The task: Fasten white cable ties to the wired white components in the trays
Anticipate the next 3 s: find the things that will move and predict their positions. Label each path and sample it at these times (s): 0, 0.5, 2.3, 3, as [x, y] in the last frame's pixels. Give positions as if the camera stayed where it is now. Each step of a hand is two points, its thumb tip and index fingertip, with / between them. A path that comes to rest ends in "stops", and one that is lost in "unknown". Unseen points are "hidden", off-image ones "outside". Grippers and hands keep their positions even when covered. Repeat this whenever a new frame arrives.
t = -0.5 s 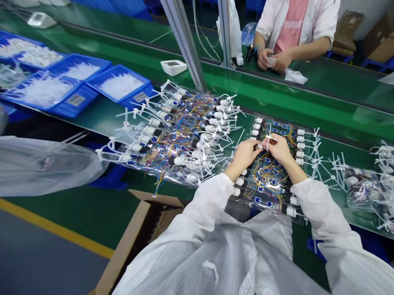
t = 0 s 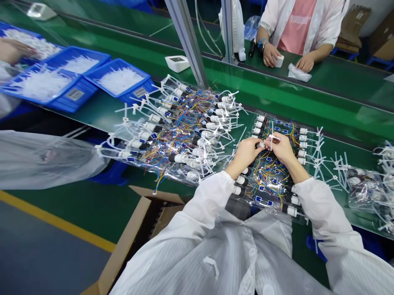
wired white cylindrical component: [260, 145] [259, 145] [258, 145] [251, 146]
left hand: [262, 148]/[264, 143] [262, 146]/[262, 145] [264, 148]/[262, 150] [256, 143]/[244, 139]
right hand: [258, 141]/[268, 142] [258, 145]/[266, 146] [258, 147]/[258, 144] [353, 183]/[355, 192]

